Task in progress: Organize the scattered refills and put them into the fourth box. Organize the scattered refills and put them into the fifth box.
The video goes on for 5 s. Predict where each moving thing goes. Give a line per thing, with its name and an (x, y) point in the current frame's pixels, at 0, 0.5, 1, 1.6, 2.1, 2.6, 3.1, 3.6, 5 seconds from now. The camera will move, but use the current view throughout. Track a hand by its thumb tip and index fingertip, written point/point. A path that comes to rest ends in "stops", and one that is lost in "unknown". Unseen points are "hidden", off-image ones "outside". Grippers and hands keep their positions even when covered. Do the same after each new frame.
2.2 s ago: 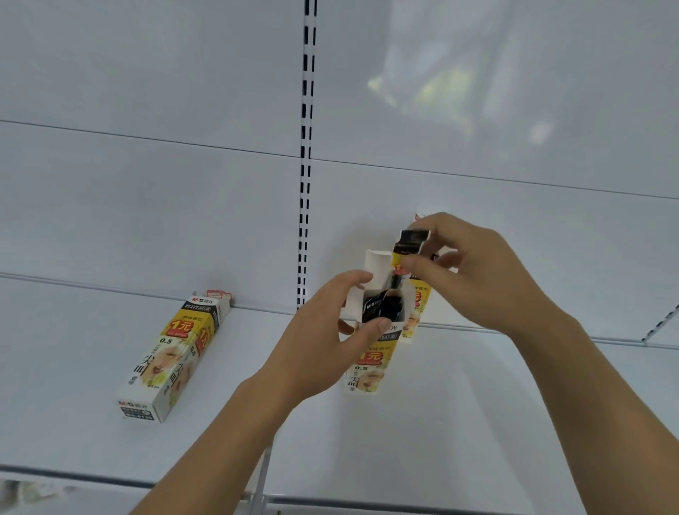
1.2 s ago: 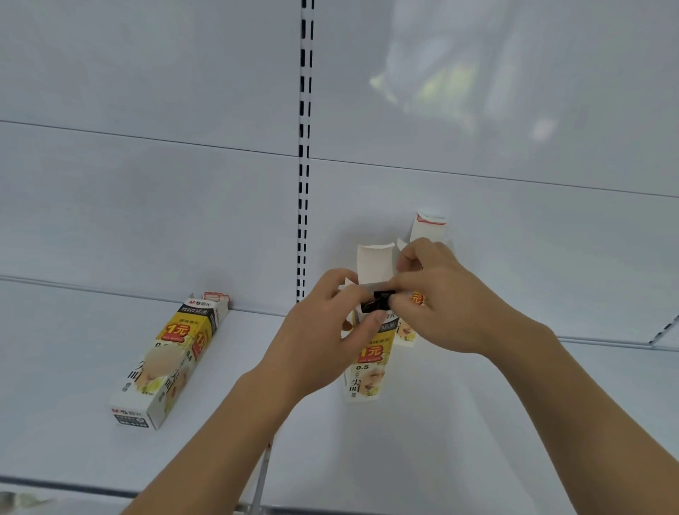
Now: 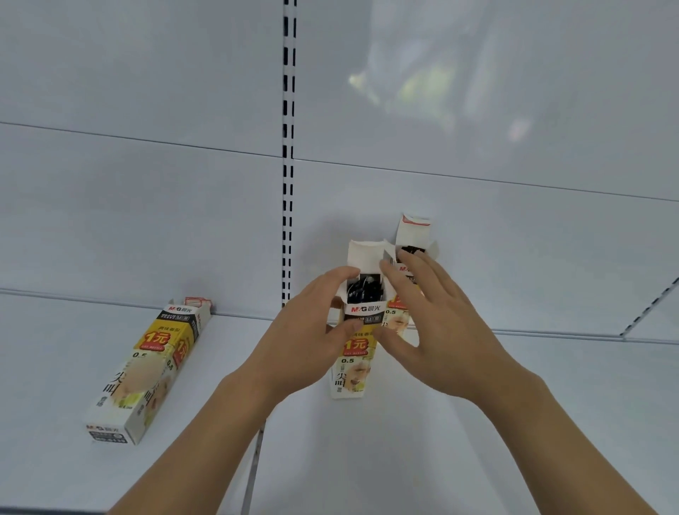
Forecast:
yellow and white refill box with plain flap: (358, 338) (353, 292) (352, 293) (352, 293) (352, 293) hidden hidden hidden hidden
left hand: (355, 317)/(357, 271) (352, 275)/(353, 236) (348, 289)/(333, 230) (417, 419)/(402, 361) outside/(672, 473) outside outside outside outside
right hand: (377, 325)/(386, 262) (377, 348)/(401, 293) (381, 357)/(401, 300) (440, 434)/(448, 368) outside outside outside outside outside

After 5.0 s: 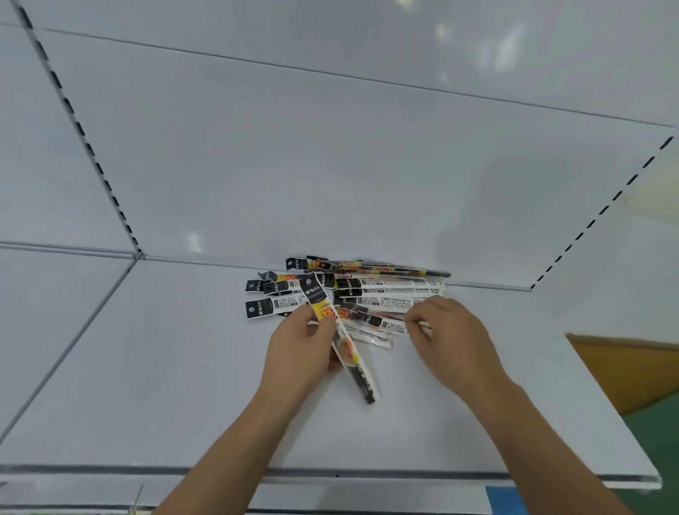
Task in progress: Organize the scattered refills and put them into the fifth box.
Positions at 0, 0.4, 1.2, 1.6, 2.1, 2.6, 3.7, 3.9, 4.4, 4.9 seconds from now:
bunch of black and yellow refill packets: (337, 337) (336, 340) (331, 348) (323, 350) (333, 305) (342, 311) (279, 327) (276, 331) (280, 330) (288, 327)
bunch of black and yellow refill packets: hidden hidden hidden hidden hidden hidden (339, 328) (345, 333) (349, 335) (363, 335)
left hand: (328, 320)/(337, 328) (326, 321)/(336, 323) (317, 335)/(325, 336) (310, 335)/(319, 334) (332, 300)/(342, 289) (358, 323)/(352, 309) (283, 317)/(290, 331) (280, 323)/(287, 328) (281, 317)/(290, 317) (292, 316)/(299, 315)
right hand: (413, 328)/(408, 329) (407, 322)/(410, 327) (398, 379)/(403, 358) (385, 330)/(394, 330) (363, 313)/(360, 317) (348, 351)/(341, 325) (376, 333)/(366, 336) (376, 331)/(370, 334) (392, 340)/(388, 345) (406, 338)/(394, 339)

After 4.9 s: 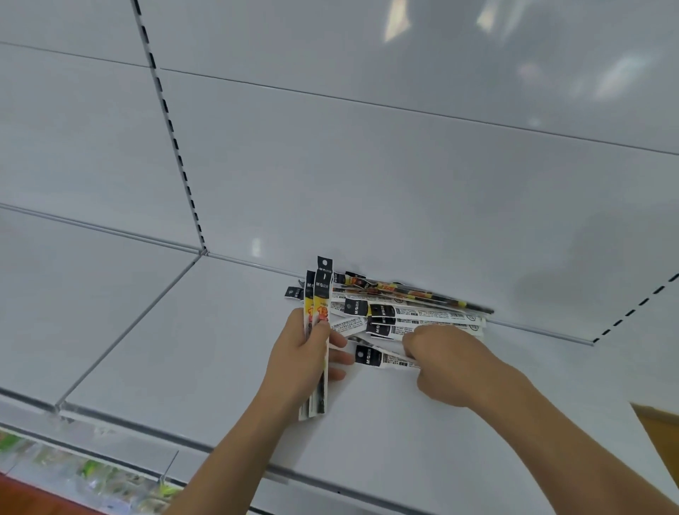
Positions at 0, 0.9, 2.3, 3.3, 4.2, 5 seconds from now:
bunch of black and yellow refill packets: (317, 336) (336, 336) (414, 331) (264, 364) outside outside
bunch of black and yellow refill packets: (390, 358) (438, 287) (612, 377) outside hidden outside
left hand: (322, 325)/(329, 325) (339, 328)/(346, 327) (434, 350)/(411, 368) (291, 371)/(286, 398) outside outside
right hand: (436, 370)/(422, 369) (438, 307)/(441, 313) (437, 357)/(455, 349) (345, 385)/(346, 377) outside outside

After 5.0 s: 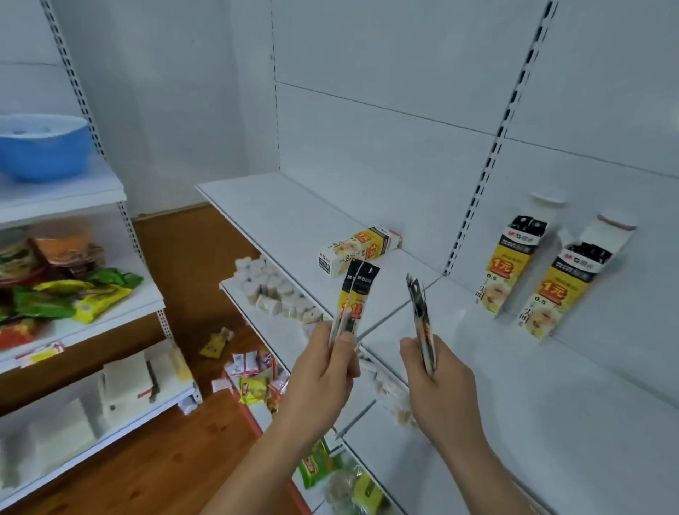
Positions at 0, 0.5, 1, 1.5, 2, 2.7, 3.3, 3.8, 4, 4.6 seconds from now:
yellow and white refill box with red-stamped flap: (359, 251) (359, 251) (359, 251) (359, 251) (359, 251) (379, 249) (420, 254) (437, 269) stops
bunch of black and yellow refill packets: (352, 304) (387, 261) (449, 303) (447, 320) (455, 332) (433, 334) stops
bunch of black and yellow refill packets: (423, 323) (428, 257) (480, 317) (487, 342) (488, 340) (448, 291) stops
left hand: (349, 331)/(350, 352) (388, 290)/(384, 306) (452, 328)/(451, 323) (456, 339)/(452, 336) (459, 343)/(445, 350) (366, 265)/(370, 245) (420, 293)/(420, 224) (440, 244)/(448, 235) (443, 234)/(461, 215) (441, 240)/(464, 224)
right hand: (407, 342)/(417, 379) (438, 314)/(451, 313) (497, 361)/(494, 380) (535, 393)/(543, 371) (508, 373)/(535, 385) (400, 289)/(428, 287) (432, 248)/(460, 228) (448, 270)/(480, 251) (452, 270)/(484, 246) (468, 332)/(472, 351)

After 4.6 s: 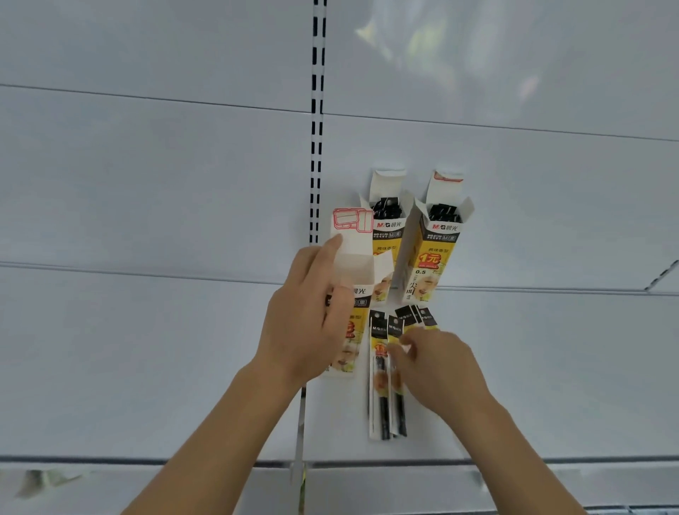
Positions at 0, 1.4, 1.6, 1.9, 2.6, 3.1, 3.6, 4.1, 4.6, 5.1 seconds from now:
bunch of black and yellow refill packets: (385, 374) (381, 371) (391, 363) (479, 200) hidden hidden hidden hidden hidden hidden
small bunch of refill packets: hidden hidden hidden (385, 369) (385, 369) (389, 366) (374, 362) (404, 286) (379, 197) (357, 267)
right hand: (390, 342)/(399, 355) (382, 365)/(395, 373) (388, 360)/(397, 368) (470, 204)/(452, 224) (356, 252)/(337, 252) (391, 354)/(406, 365) (369, 343)/(386, 360) (396, 289)/(393, 294) (375, 214)/(369, 218) (393, 226)/(376, 216)

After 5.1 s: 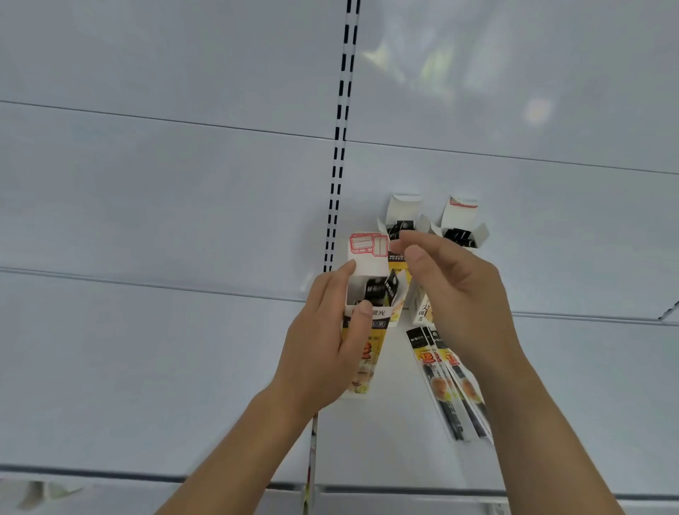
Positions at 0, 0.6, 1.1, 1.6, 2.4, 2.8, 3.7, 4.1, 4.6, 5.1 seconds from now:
yellow and white refill box with red-stamped flap: (370, 342) (391, 348) (389, 350) (392, 353) (395, 358) (400, 357) (398, 353) (400, 356) (394, 354) (389, 352)
bunch of black and yellow refill packets: (448, 380) (437, 366) (434, 372) (470, 394) (470, 394) (470, 394) (462, 346) (567, 201) (437, 312) (419, 309)
black and yellow refill packet: hidden hidden hidden (454, 319) (391, 315) hidden hidden hidden hidden hidden
left hand: (363, 301)/(357, 262) (382, 308)/(375, 267) (381, 313)/(374, 269) (383, 318)/(374, 272) (388, 325)/(379, 282) (392, 319)/(382, 271) (392, 319)/(382, 275) (395, 321)/(382, 275) (392, 318)/(379, 272) (389, 309)/(381, 270)
right hand: (414, 251)/(397, 240) (432, 378)/(441, 378) (432, 368)/(439, 372) (455, 303)/(448, 312) (426, 282)/(411, 259) (462, 339)/(458, 334) (437, 323)/(446, 355) (483, 196)/(466, 192) (416, 268)/(404, 252) (399, 289)/(386, 286)

